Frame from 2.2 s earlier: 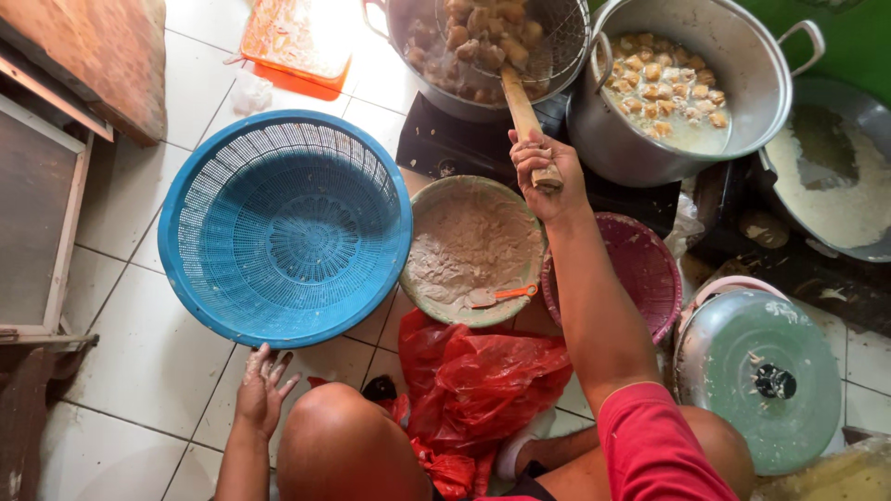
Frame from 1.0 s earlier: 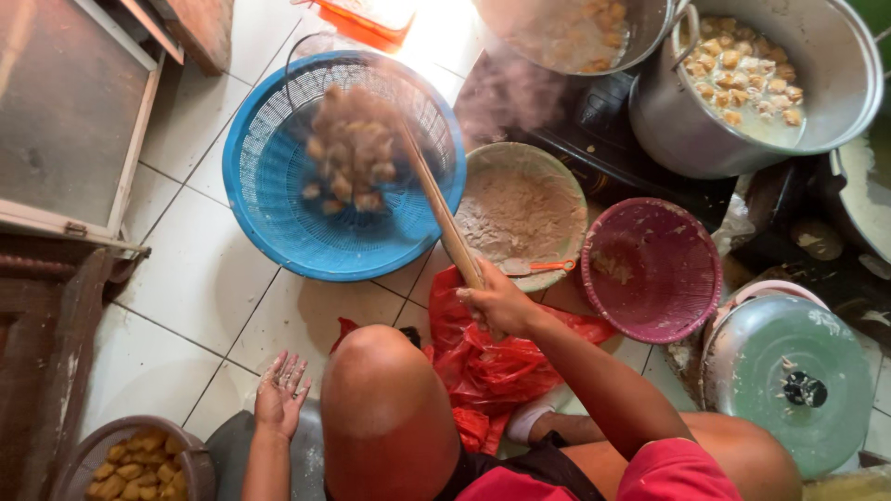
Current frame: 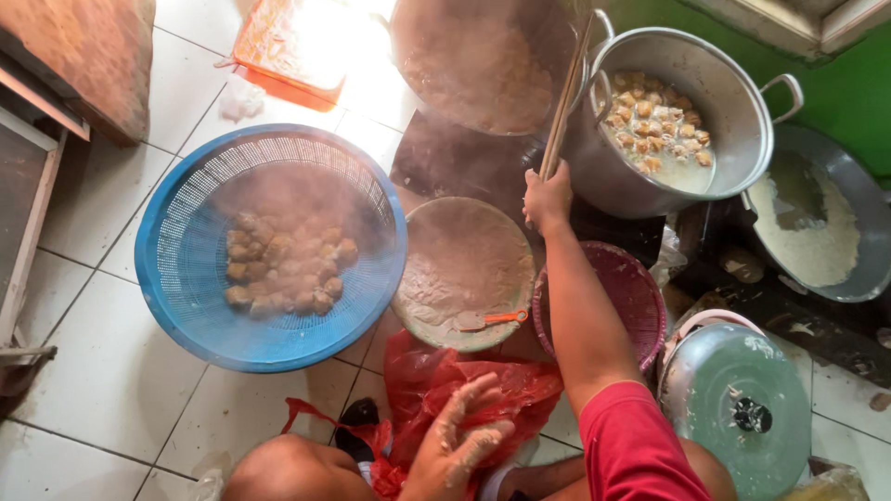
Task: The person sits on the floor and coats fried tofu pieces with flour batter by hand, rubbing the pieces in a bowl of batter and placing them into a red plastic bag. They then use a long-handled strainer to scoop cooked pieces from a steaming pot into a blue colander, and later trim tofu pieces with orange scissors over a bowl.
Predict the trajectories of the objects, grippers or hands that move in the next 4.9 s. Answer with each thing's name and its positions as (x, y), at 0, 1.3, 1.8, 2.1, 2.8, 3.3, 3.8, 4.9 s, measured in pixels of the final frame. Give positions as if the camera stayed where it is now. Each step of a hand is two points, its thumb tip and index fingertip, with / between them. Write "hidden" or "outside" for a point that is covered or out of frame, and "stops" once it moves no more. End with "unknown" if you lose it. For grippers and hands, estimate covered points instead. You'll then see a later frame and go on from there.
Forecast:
wire strainer with long wooden handle: (575, 70) (515, 113) (404, 190) (338, 217) (565, 50) (538, 106) (491, 115) (420, 161)
scoop of cooked tofu pieces: hidden (470, 65) (332, 168) (285, 251) hidden hidden hidden hidden
left hand: (493, 431)/(489, 376) (494, 409)/(474, 355) (524, 453)/(501, 378) (521, 462)/(507, 387) (508, 450)/(495, 380) (519, 455)/(507, 385) (527, 449)/(513, 380) (527, 463)/(516, 392)
right hand: (529, 171)/(544, 159) (536, 182)/(511, 174) (483, 348)/(461, 314) (443, 385)/(436, 326) (536, 183)/(558, 145) (535, 174)/(527, 170) (536, 156)/(500, 151) (519, 383)/(519, 312)

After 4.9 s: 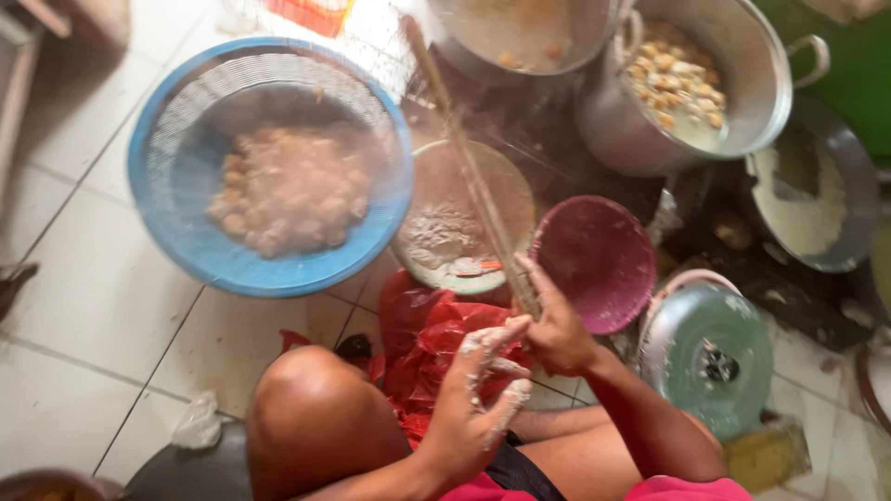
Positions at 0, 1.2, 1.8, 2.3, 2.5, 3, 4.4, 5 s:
wire strainer with long wooden handle: (434, 81) (684, 123) (737, 109) (718, 12) outside (580, 13) (703, 124) (757, 88)
scoop of battered tofu pieces: (675, 84) (678, 63) (732, 32) outside outside outside (519, 29) (519, 29)
left hand: (526, 387)/(520, 321) (518, 364)/(514, 310) (518, 368)/(518, 311) (526, 370)/(524, 311) (518, 369)/(514, 310) (510, 373)/(509, 312) (515, 374)/(512, 319) (520, 380)/(519, 322)
right hand: (516, 320)/(522, 251) (717, 142)/(685, 147) (778, 145)/(741, 143) (738, 82)/(702, 82) (644, 71)/(621, 72) (549, 121)/(556, 118) (697, 142)/(679, 145) (825, 125)/(758, 116)

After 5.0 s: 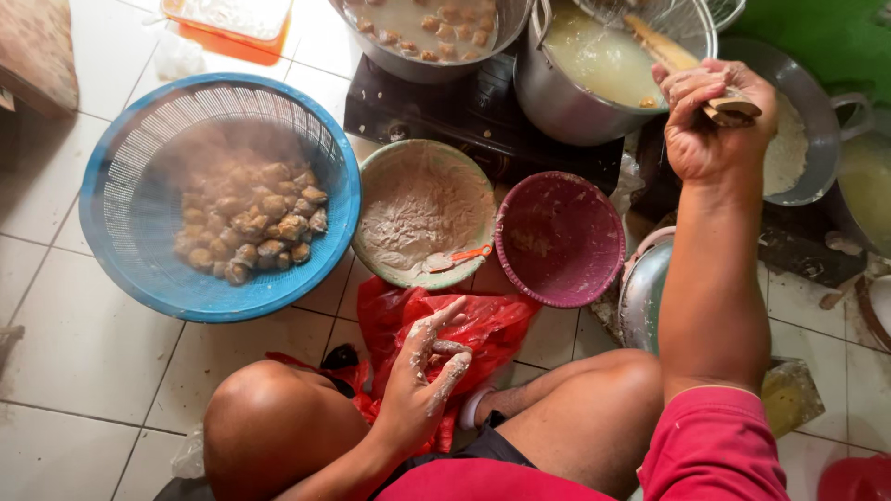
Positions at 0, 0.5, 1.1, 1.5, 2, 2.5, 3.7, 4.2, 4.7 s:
wire strainer with long wooden handle: (649, 36) (528, 4) (505, 12) (591, 42) (646, 111) (653, 163) (700, 84) (720, 66) (808, 219)
blue plastic colander: (220, 198) (220, 198) (220, 198) (216, 195) (216, 204) (219, 214) (184, 380) stops
left hand: (466, 359)/(459, 303) (480, 371)/(474, 312) (179, 340)/(177, 304) (241, 282)/(257, 269) (210, 302)/(220, 290) (191, 293)/(212, 271) outside (143, 386)/(106, 375) (374, 339)/(353, 295)
right hand: (716, 60)/(659, 64) (538, 84)/(523, 83) (509, 146)/(526, 111) (598, 167)/(599, 134) (646, 170)/(648, 131) (659, 192)/(654, 153) (696, 241)/(679, 204) (682, 222)/(676, 172) (722, 332)/(775, 300)

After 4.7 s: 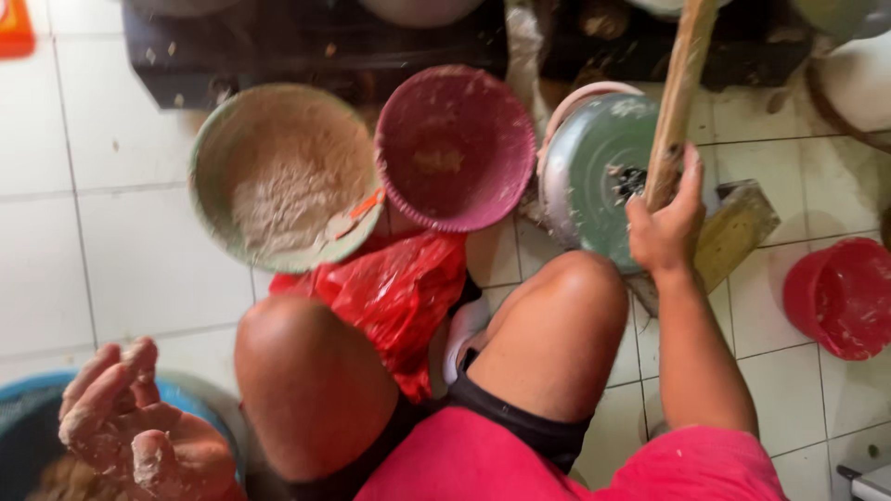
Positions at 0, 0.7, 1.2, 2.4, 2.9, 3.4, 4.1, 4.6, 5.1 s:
wire strainer with long wooden handle: (695, 28) outside outside (633, 9) stops
red plastic bag: (387, 295) (387, 295) (387, 295) (378, 307) (375, 299) (374, 301) (374, 296) (367, 299) (367, 302)
left hand: (142, 426)/(109, 373) (442, 308)/(437, 271) (434, 300)/(428, 265) (401, 326)/(394, 330) (375, 327)/(373, 333) (393, 315)/(387, 326) (380, 310)/(376, 311) (391, 316)/(376, 312) (465, 324)/(461, 317)
right hand: (636, 198)/(686, 141) (612, 105)/(653, 69) (574, 142)/(618, 99) (452, 332)/(448, 324) (397, 317)/(395, 296) (383, 303)/(413, 270) (383, 277)/(406, 266) (396, 271)/(405, 275) (491, 341)/(485, 351)

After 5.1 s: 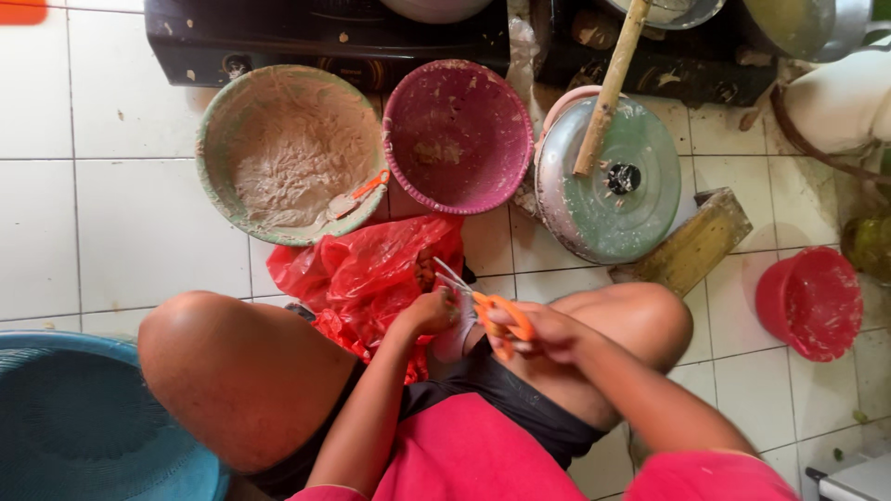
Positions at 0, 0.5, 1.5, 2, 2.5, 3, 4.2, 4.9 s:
orange-handled scissors: (480, 299) (533, 237) (538, 281) (723, 222) (696, 207) (558, 194) (590, 205) (572, 209)
fried tofu piece: hidden (451, 152) (487, 246) (488, 216) (488, 192) (488, 173) (481, 176) (481, 176)
left hand: (460, 311)/(455, 305) (438, 160)/(439, 135) (490, 252)/(478, 235) (496, 230)/(503, 220) (486, 221)/(483, 200) (479, 170)/(487, 159) (444, 287)/(450, 281) (425, 288)/(417, 283)
right hand: (490, 314)/(482, 326) (551, 276)/(523, 253) (578, 325)/(527, 309) (771, 292)/(670, 266) (734, 252)/(657, 236) (605, 220)/(540, 233) (601, 248)/(573, 245) (588, 251)/(559, 248)

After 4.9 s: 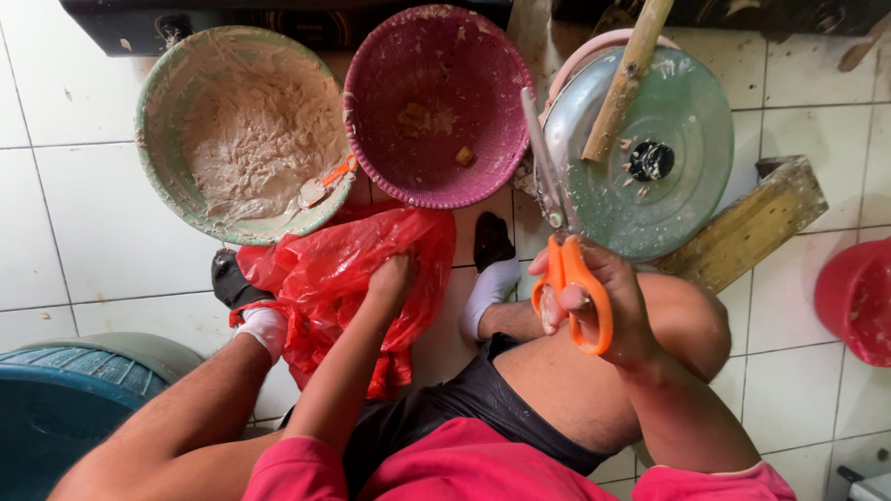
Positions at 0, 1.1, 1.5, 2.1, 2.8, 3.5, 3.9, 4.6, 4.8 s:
red plastic bag: (345, 278) (325, 295) (347, 293) (326, 297) (326, 297) (326, 297) (326, 297) (344, 284) (340, 282)
orange-handled scissors: (558, 227) (554, 241) (566, 245) (544, 246) (536, 279) (549, 269) (610, 239) (580, 235) (572, 238)
fried tofu piece: hidden (426, 166) (450, 129) stops
fried tofu piece: hidden hidden hidden (455, 184) (456, 199) (496, 234) (449, 130) stops
left hand: (419, 268)/(412, 262) (428, 174)/(400, 131) (460, 297)/(456, 281) (458, 188)/(462, 174) (445, 202)/(455, 185) (511, 235)/(515, 226) (448, 250)/(452, 245) (405, 272)/(403, 261) (453, 272)/(451, 259)
right hand: (569, 292)/(542, 271) (554, 300)/(546, 278) (577, 303)/(558, 269) (588, 312)/(524, 282) (584, 331)/(519, 308) (570, 319)/(541, 285) (620, 307)/(581, 280) (606, 305)/(564, 276) (603, 304)/(556, 275)

